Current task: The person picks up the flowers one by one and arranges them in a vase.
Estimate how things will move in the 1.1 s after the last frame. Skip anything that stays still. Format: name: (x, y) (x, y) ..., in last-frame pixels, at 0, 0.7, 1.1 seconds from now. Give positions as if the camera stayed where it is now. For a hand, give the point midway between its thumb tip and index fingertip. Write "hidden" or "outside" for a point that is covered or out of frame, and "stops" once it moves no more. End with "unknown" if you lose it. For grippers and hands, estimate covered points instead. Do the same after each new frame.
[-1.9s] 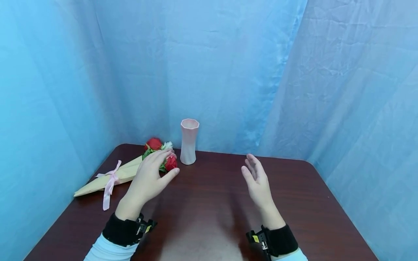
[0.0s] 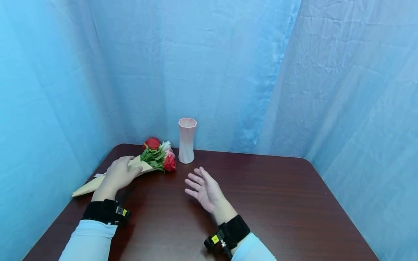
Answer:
left hand: (140, 161) (132, 163) (129, 164)
right hand: (198, 168) (185, 169) (178, 172)

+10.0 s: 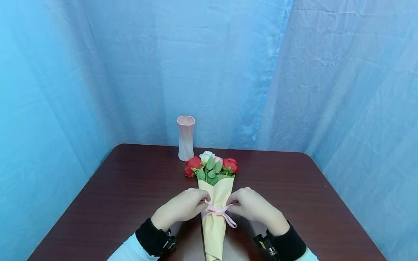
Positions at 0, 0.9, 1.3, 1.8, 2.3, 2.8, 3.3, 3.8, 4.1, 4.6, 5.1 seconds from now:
left hand: (209, 203) (199, 202) (192, 201) (188, 200) (183, 197) (177, 192) (171, 185) (164, 181) (159, 179) (149, 178) (146, 185)
right hand: (229, 208) (237, 202) (242, 201) (248, 202) (253, 201) (257, 198) (261, 193) (265, 189) (268, 187) (275, 188) (280, 195)

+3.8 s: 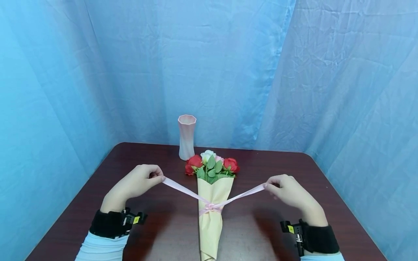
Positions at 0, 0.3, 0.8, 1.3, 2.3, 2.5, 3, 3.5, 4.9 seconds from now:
left hand: (164, 180) (159, 178) (150, 177) (146, 184) (150, 173) (154, 172) (170, 179) (187, 192) (207, 215)
right hand: (266, 189) (269, 188) (276, 188) (280, 195) (278, 179) (273, 176) (251, 184) (229, 198) (221, 214)

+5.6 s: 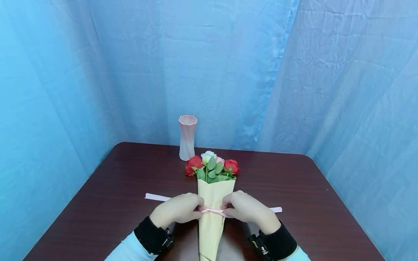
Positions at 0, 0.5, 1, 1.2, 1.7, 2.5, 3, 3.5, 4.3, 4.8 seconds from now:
pink ribbon: (213, 210) (212, 212) (212, 213) (212, 214) (213, 210) (214, 206) (214, 205) (212, 207) (213, 219) (213, 220)
left hand: (201, 214) (205, 215) (203, 216) (203, 216) (197, 211) (200, 199) (197, 193) (185, 184) (157, 171) (145, 170)
right hand: (225, 212) (222, 217) (226, 217) (226, 217) (234, 213) (230, 207) (235, 205) (239, 196) (257, 183) (274, 182)

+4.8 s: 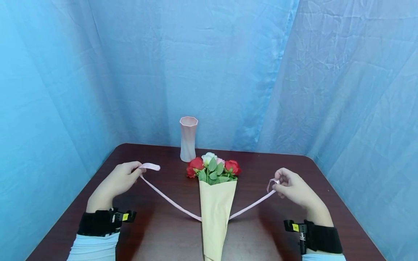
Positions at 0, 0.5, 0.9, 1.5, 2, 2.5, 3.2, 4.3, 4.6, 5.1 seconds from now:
left hand: (146, 171) (135, 179) (125, 186) (118, 191) (118, 179) (123, 168) (145, 159) (187, 180) (194, 185) (200, 188)
right hand: (275, 183) (288, 189) (296, 193) (303, 198) (312, 193) (314, 181) (288, 167) (246, 184) (240, 189) (236, 196)

